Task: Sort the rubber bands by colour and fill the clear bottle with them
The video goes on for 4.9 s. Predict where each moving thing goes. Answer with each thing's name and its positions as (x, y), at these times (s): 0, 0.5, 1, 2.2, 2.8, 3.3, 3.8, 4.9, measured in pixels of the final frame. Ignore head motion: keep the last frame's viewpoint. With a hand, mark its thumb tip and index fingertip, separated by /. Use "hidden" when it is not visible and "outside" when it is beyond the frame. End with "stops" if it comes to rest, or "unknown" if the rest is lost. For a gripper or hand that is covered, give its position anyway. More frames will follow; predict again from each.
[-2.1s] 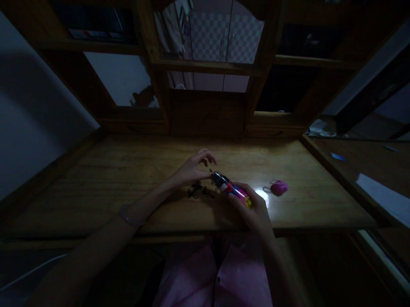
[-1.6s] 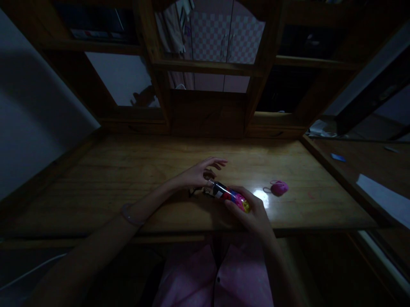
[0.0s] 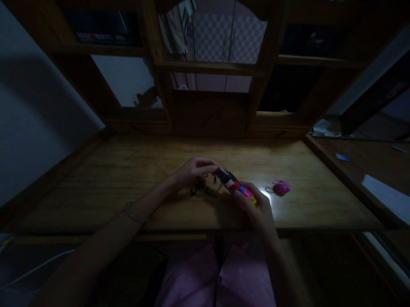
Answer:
left hand: (218, 169)/(222, 171) (218, 171)/(219, 170) (219, 174)/(220, 165) (217, 178)/(217, 175) (219, 176)/(217, 174) (220, 173)/(220, 170) (219, 177)/(218, 173) (219, 176)/(220, 172)

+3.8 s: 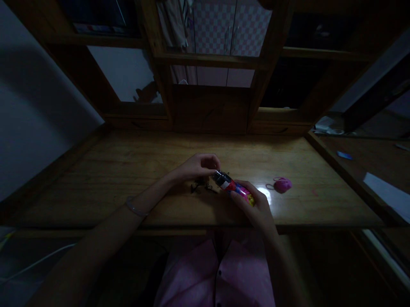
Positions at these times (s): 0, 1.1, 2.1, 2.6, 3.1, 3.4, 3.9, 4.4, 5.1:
clear bottle with colourful label: (234, 188) (235, 187) (242, 182) (239, 184) (236, 185) (238, 182) (236, 187) (237, 188) (232, 192)
left hand: (219, 174)/(219, 170) (220, 172)/(221, 168) (215, 157)/(215, 161) (219, 165)/(220, 165) (220, 168)/(218, 167) (214, 161)/(212, 157) (195, 195)/(208, 188) (206, 189)/(208, 190) (208, 177)/(208, 172)
right hand: (233, 192)/(232, 184) (234, 193)/(233, 185) (242, 184)/(240, 180) (237, 188)/(237, 181) (235, 188)/(234, 181) (238, 188)/(235, 182) (238, 193)/(234, 185) (238, 192)/(235, 185) (234, 199)/(231, 188)

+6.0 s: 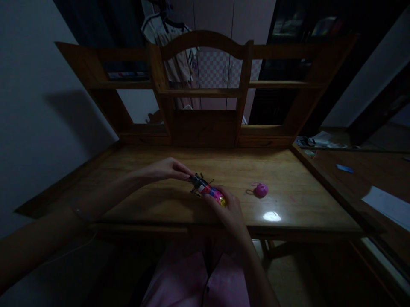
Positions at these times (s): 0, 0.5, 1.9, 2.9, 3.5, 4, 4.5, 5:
left hand: (189, 179)/(195, 176) (195, 181)/(197, 174) (199, 177)/(199, 175) (196, 174)/(200, 169) (198, 179)/(205, 167) (196, 172)/(206, 165) (191, 171)/(195, 168) unknown
right hand: (209, 196)/(210, 189) (209, 196)/(210, 189) (212, 192)/(212, 188) (211, 193)/(211, 189) (211, 194)/(211, 190) (217, 190)/(216, 187) stops

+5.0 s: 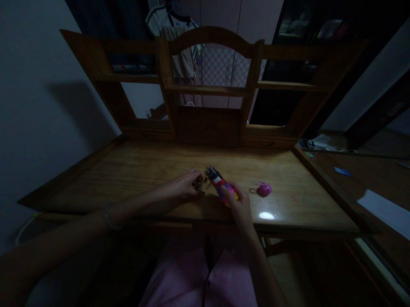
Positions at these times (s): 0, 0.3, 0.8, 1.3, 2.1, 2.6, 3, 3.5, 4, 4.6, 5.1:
clear bottle with colourful label: (222, 187) (222, 187) (221, 187) (220, 188) (223, 186) (229, 180) (228, 180) (228, 182) stops
large bunch of black rubber bands: (199, 184) (200, 183) (201, 163) (206, 169) hidden hidden hidden hidden hidden hidden hidden
right hand: (224, 188)/(222, 187) (224, 188)/(222, 187) (222, 188)/(220, 187) (221, 189)/(219, 187) (220, 193)/(225, 182) (224, 189)/(229, 179) stops

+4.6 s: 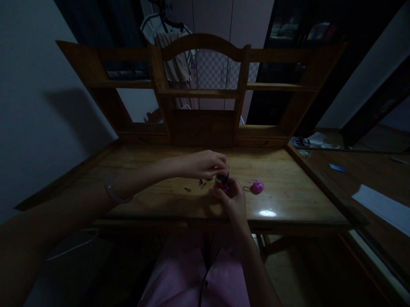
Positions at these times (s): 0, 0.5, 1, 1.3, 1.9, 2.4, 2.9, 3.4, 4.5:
clear bottle with colourful label: (222, 182) (222, 182) (230, 181) (231, 180) (229, 181) (229, 181) (228, 181) (227, 182) (219, 182)
small bunch of black rubber bands: (202, 182) (202, 182) (202, 182) (205, 178) (206, 179) (209, 177) (213, 176) (214, 177) (216, 163)
left hand: (226, 174)/(227, 180) (226, 168)/(224, 168) (207, 168)/(206, 173) (209, 184)/(208, 179) (203, 184)/(207, 181) (207, 179)/(210, 176) (216, 182)/(214, 177) (212, 183)/(215, 182) (215, 166)/(220, 166)
right hand: (217, 187)/(221, 178) (218, 187)/(223, 179) (228, 182)/(230, 180) (230, 181)/(231, 180) (227, 182)/(229, 180) (226, 182)/(229, 181) (225, 183)/(228, 180) (224, 184)/(227, 181) (215, 189)/(220, 179)

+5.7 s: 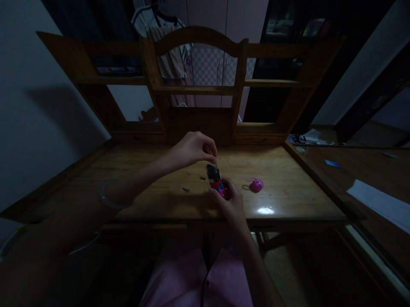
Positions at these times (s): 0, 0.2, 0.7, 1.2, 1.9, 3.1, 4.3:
left hand: (219, 161)/(216, 157) (218, 160)/(215, 156) (208, 156)/(219, 152) (218, 161)/(219, 155) (216, 164)/(220, 160) (213, 165)/(220, 162) (213, 165)/(214, 160)

